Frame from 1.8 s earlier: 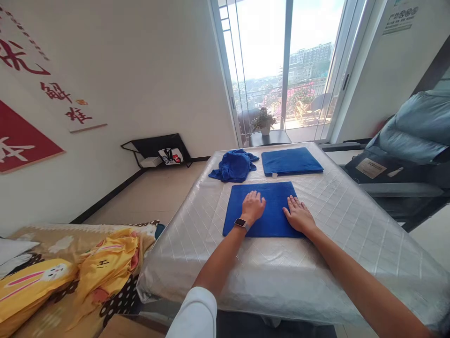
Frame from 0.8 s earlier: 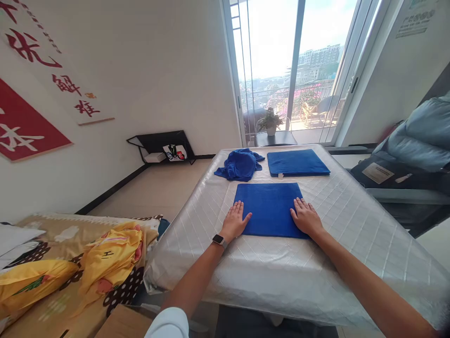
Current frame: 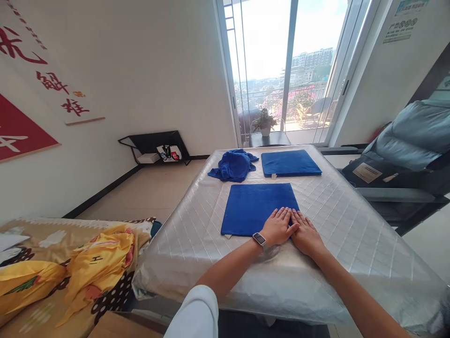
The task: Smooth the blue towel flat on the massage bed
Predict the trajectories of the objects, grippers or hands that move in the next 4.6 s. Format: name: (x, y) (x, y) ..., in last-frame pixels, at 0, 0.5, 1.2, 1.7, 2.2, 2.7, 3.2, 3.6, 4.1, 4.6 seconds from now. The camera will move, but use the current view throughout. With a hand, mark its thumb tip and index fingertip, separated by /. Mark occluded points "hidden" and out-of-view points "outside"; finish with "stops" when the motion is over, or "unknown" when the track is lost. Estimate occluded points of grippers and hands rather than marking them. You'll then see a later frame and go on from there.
left hand: (297, 226)/(292, 211) (245, 224)/(239, 211) (246, 228)/(238, 211) (246, 221)/(239, 207) (286, 206)/(280, 197) (243, 202)/(234, 195) (243, 203)/(234, 196) (243, 204)/(234, 196) (285, 199)/(278, 191) (258, 198)/(252, 191)
right hand: (289, 227)/(290, 213) (286, 226)/(290, 213) (284, 218)/(285, 204) (281, 209)/(285, 200) (285, 210)/(286, 200) (283, 209)/(286, 199) (283, 198)/(286, 190) stops

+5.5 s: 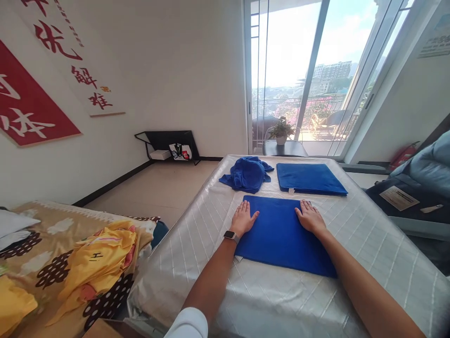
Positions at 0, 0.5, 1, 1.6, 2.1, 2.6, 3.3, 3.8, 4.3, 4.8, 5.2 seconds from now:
left hand: (258, 211)/(248, 202) (259, 208)/(250, 201) (303, 209)/(296, 201) (261, 201)/(252, 194) (252, 199)/(243, 195) (250, 199)/(249, 195) (287, 217)/(281, 207) (300, 213)/(292, 203) (286, 207)/(278, 198) (260, 204)/(250, 197) (259, 204)/(250, 197)
right hand: (296, 208)/(300, 200) (296, 208)/(301, 200) (299, 211)/(300, 201) (298, 209)/(300, 201) (298, 208)/(300, 201) (315, 208)/(312, 204) (298, 212)/(301, 204) stops

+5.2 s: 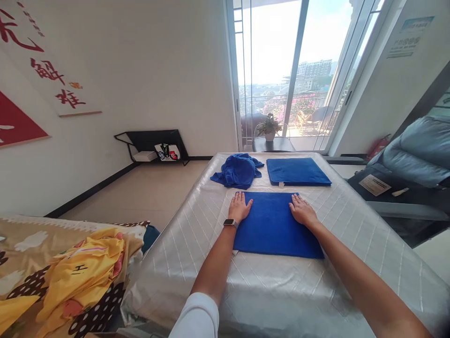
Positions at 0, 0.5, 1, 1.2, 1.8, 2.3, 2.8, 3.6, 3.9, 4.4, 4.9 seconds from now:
left hand: (252, 200)/(243, 193) (251, 200)/(244, 193) (286, 204)/(282, 199) (300, 201)/(295, 195) (252, 197)/(245, 191) (251, 197)/(244, 191) (265, 201)/(263, 198) (253, 230)/(244, 216) (252, 230)/(242, 216) (279, 235)/(270, 219) (283, 238)/(275, 221)
right hand: (290, 203)/(292, 196) (288, 201)/(292, 193) (289, 201)/(292, 193) (292, 204)/(291, 194) (288, 201)/(292, 193) (290, 219)/(294, 208) (289, 222)/(294, 211) (291, 222)/(296, 210) (293, 230)/(298, 217) (296, 240)/(301, 225) (297, 240)/(300, 225)

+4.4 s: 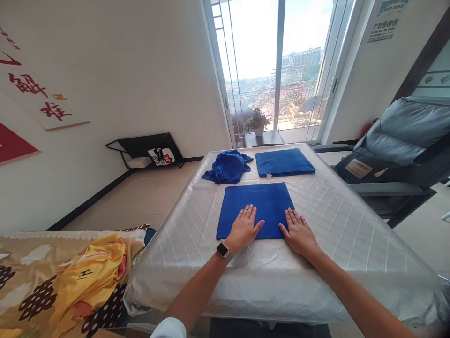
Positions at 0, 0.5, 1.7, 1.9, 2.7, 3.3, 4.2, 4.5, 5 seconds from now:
left hand: (264, 221)/(257, 208) (268, 224)/(262, 210) (241, 231)/(233, 215) (263, 223)/(254, 208) (241, 201)/(234, 194) (239, 201)/(231, 195) (245, 200)/(239, 193) (281, 196)/(276, 189) (247, 188)/(242, 184)
right hand: (281, 225)/(286, 211) (283, 225)/(286, 211) (278, 208)/(283, 198) (279, 209)/(283, 199) (279, 209)/(283, 199) (274, 192)/(277, 185) stops

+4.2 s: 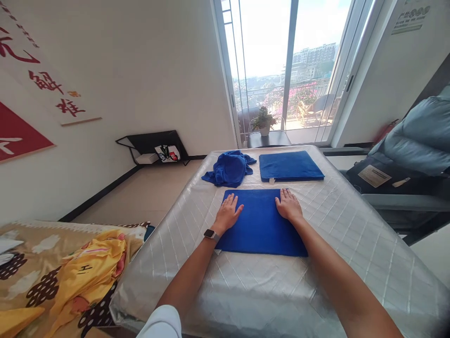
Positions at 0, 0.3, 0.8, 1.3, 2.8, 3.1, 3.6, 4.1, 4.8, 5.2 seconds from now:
left hand: (244, 207)/(239, 198) (283, 205)/(279, 196) (247, 193)/(242, 188) (239, 193)/(233, 187) (241, 195)/(233, 189) (241, 195)/(233, 189) (261, 202)/(259, 194) (266, 220)/(261, 207) (235, 226)/(229, 212) (262, 239)/(258, 221)

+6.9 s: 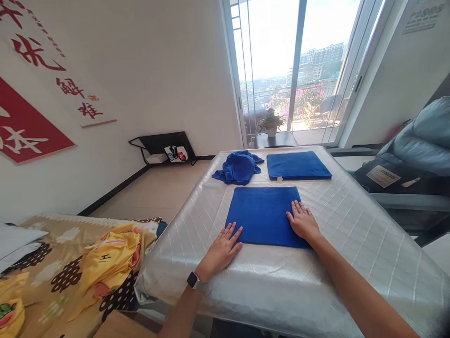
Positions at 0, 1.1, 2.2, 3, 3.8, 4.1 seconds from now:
left hand: (241, 245)/(242, 229) (251, 204)/(244, 196) (249, 202)/(244, 195) (288, 195)/(284, 189) (249, 193)/(241, 187) (248, 193)/(241, 187)
right hand: (288, 213)/(292, 203) (289, 213)/(292, 203) (286, 195)/(291, 188) stops

